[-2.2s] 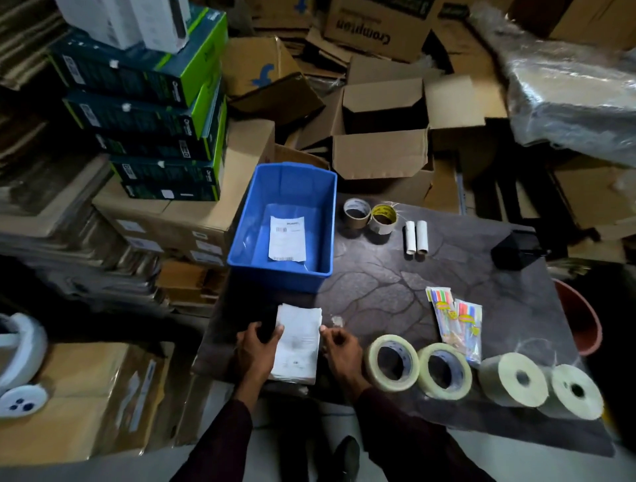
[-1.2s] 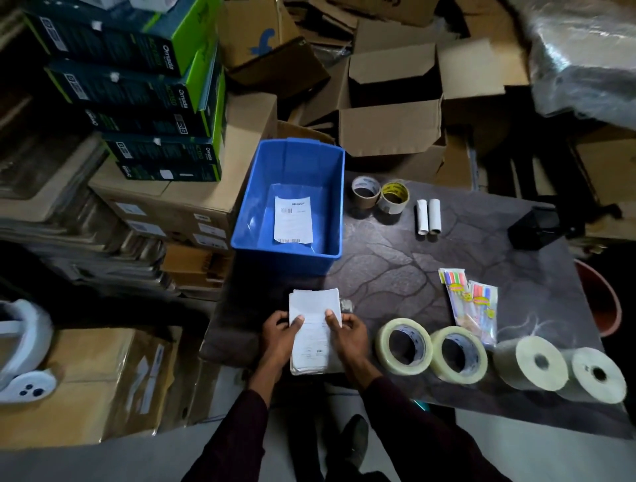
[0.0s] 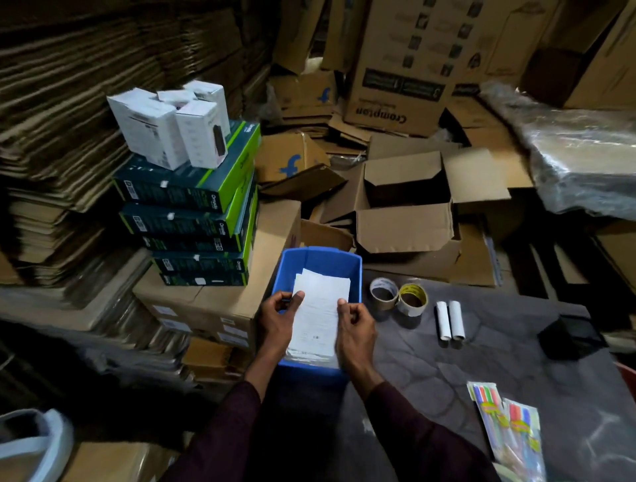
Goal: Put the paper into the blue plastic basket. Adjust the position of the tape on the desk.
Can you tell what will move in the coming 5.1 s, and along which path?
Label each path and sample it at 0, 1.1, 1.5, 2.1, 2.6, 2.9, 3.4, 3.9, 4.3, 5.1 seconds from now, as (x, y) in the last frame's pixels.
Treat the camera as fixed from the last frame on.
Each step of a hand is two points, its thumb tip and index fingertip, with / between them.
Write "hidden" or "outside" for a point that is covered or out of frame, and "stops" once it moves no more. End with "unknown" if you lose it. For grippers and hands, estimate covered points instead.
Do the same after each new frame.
stack of white paper slips: (318, 316) (314, 323) (314, 328) stops
left hand: (301, 293)/(297, 301) (300, 306)/(302, 313) (300, 314)/(303, 319) (302, 295)/(309, 303) (365, 312)/(364, 312) (419, 374)/(421, 365) (443, 344)/(423, 320) (402, 294)/(396, 289) (404, 296)/(380, 270) (399, 302)/(385, 277)
right hand: (343, 300)/(341, 318) (331, 312)/(329, 318) (328, 322)/(328, 320) (323, 311)/(322, 312) (411, 326)/(407, 323) (481, 379)/(475, 386) (468, 364)/(467, 351) (429, 306)/(428, 305) (408, 303)/(425, 280) (405, 306)/(417, 281)

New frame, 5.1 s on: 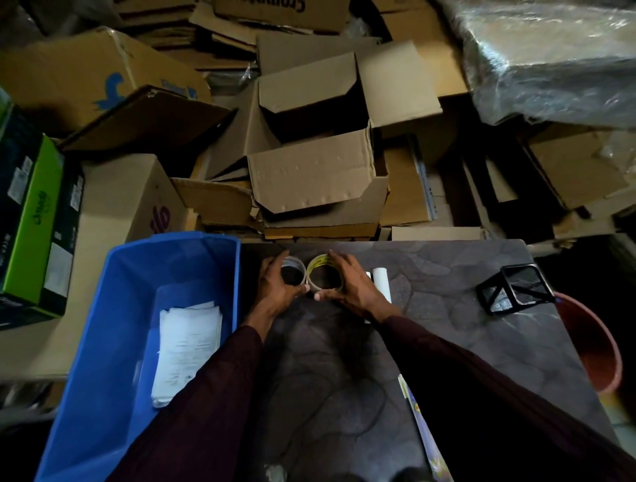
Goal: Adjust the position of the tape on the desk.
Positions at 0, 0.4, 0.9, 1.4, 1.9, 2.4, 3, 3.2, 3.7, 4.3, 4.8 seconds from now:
thin brown tape roll with white core: (291, 272) (295, 290) (311, 388) outside outside outside stops
thin tape roll with yellow core: (324, 274) (332, 288) (356, 364) (302, 455) (303, 472) (305, 453) stops
thick clear tape roll: outside outside outside outside outside outside outside outside outside (322, 358) (290, 283)
thick clear tape roll: outside outside outside outside outside outside outside outside outside (434, 406) (357, 320)
left hand: (307, 288)/(287, 253) (312, 304)/(285, 268) (335, 409)/(301, 360) outside/(244, 465) outside/(246, 470) outside outside outside outside/(377, 470) (372, 398)/(314, 327) (323, 304)/(285, 254)
right hand: (314, 295)/(330, 252) (324, 311)/(338, 267) (352, 407)/(361, 350) outside/(307, 449) outside/(310, 458) outside outside outside outside (403, 439)/(445, 356) (334, 347)/(366, 283)

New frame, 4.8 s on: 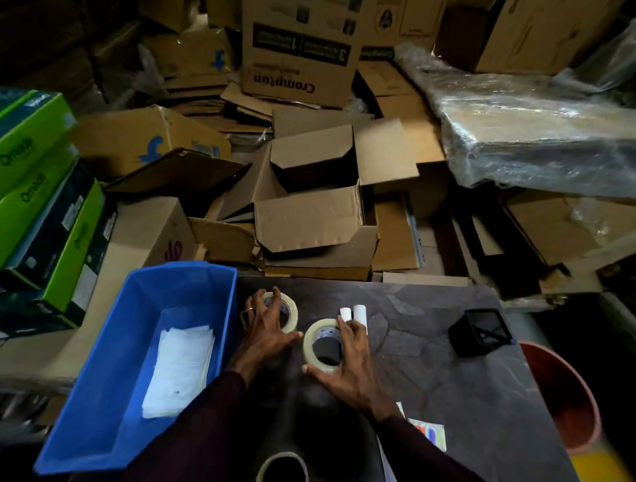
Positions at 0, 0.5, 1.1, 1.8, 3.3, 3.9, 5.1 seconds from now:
thick clear tape roll: (277, 312) (268, 315) (270, 319) stops
thick clear tape roll: (327, 345) (317, 331) (312, 327) (316, 320) stops
left hand: (302, 332)/(274, 285) (292, 330)/(265, 290) (286, 320)/(268, 292) (285, 318)/(274, 298) (289, 317)/(278, 294) (364, 422)/(339, 368) outside
right hand: (305, 367)/(340, 314) (304, 337)/(330, 296) (317, 314)/(323, 295) (304, 320)/(316, 297) (307, 322)/(321, 298) (399, 421)/(413, 383) outside

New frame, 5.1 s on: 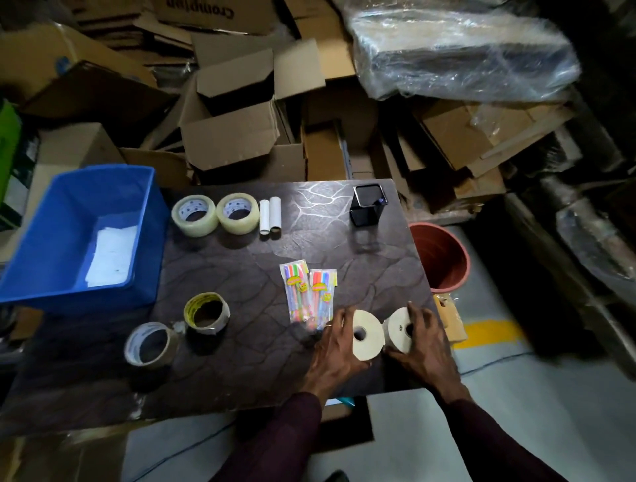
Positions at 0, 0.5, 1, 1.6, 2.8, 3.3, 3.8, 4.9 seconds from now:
small white tube: (264, 217) (264, 217) (264, 217) (265, 216) (257, 307) (238, 343) stops
small white tube: (275, 215) (275, 215) (275, 215) (276, 214) (271, 305) (252, 342) stops
left hand: (373, 360)/(359, 314) (369, 366)/(356, 310) (279, 237)/(277, 243) (266, 219)/(265, 227) (257, 321)/(256, 320) (240, 356)/(229, 359) (357, 325)/(345, 308) (384, 363)/(366, 307)
right hand: (385, 349)/(410, 308) (382, 350)/(410, 314) (334, 253)/(333, 264) (273, 216)/(276, 225) (268, 314)/(270, 327) (247, 353)/(254, 358) (406, 310)/(403, 309) (387, 344)/(428, 312)

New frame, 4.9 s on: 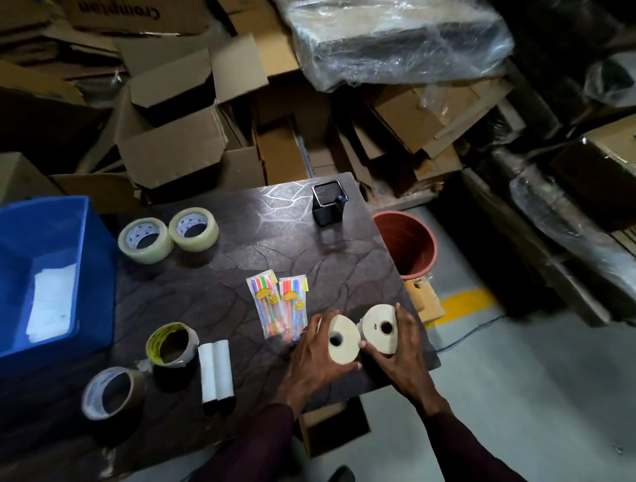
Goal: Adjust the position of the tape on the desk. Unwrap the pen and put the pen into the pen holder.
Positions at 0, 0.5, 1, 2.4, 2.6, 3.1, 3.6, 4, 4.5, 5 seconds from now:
white label roll: (337, 339) (336, 320) (244, 239) (238, 210) stops
white label roll: (384, 329) (385, 316) (313, 247) (275, 212) stops
plastic pack of colored pens: (268, 303) (268, 303) (268, 303) (268, 303) (268, 303) (268, 303) (268, 303) (269, 301) (270, 299) (272, 263)
left hand: (363, 366)/(338, 311) (357, 343)/(336, 294) (264, 252)/(235, 215) (243, 197)/(231, 190) (241, 200)/(229, 185) (240, 205)/(235, 188) (248, 218)/(243, 211) (274, 301)/(256, 298) (277, 307)/(273, 309) (282, 272)/(279, 268)
right hand: (364, 344)/(400, 305) (366, 325)/(398, 295) (290, 252)/(321, 221) (264, 199)/(279, 188) (263, 194)/(275, 178) (264, 199)/(273, 183) (281, 229)/(284, 232) (285, 301)/(288, 304) (289, 319)/(285, 315) (302, 299)/(291, 294)

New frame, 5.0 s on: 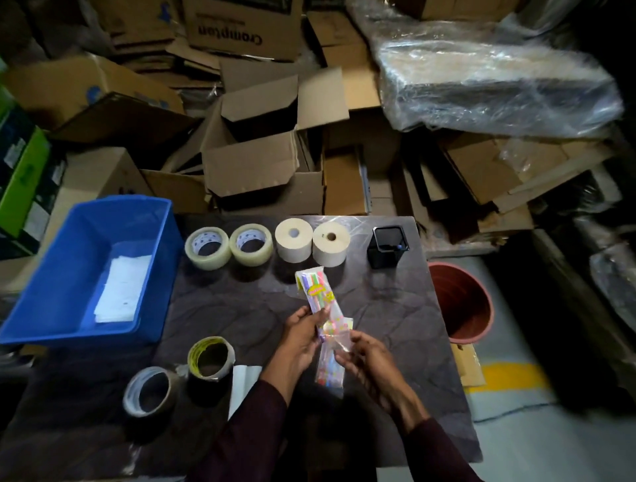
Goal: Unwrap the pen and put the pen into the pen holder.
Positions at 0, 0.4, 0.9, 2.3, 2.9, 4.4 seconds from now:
plastic pack of colored pens: (321, 301) (323, 287) (324, 290) (339, 286) (334, 279) (354, 279)
bunch of red and green pens: hidden hidden hidden hidden (363, 307) (411, 238)
left hand: (330, 314)/(328, 309) (333, 293)/(325, 287) (336, 294)/(334, 292) (347, 280)/(341, 277) (341, 270)/(336, 266) (366, 256)/(356, 253)
right hand: (345, 348)/(335, 339) (340, 312)/(345, 315) (337, 313)/(341, 309) (372, 316)/(372, 309) (371, 321)/(365, 313) (419, 247)/(405, 252)

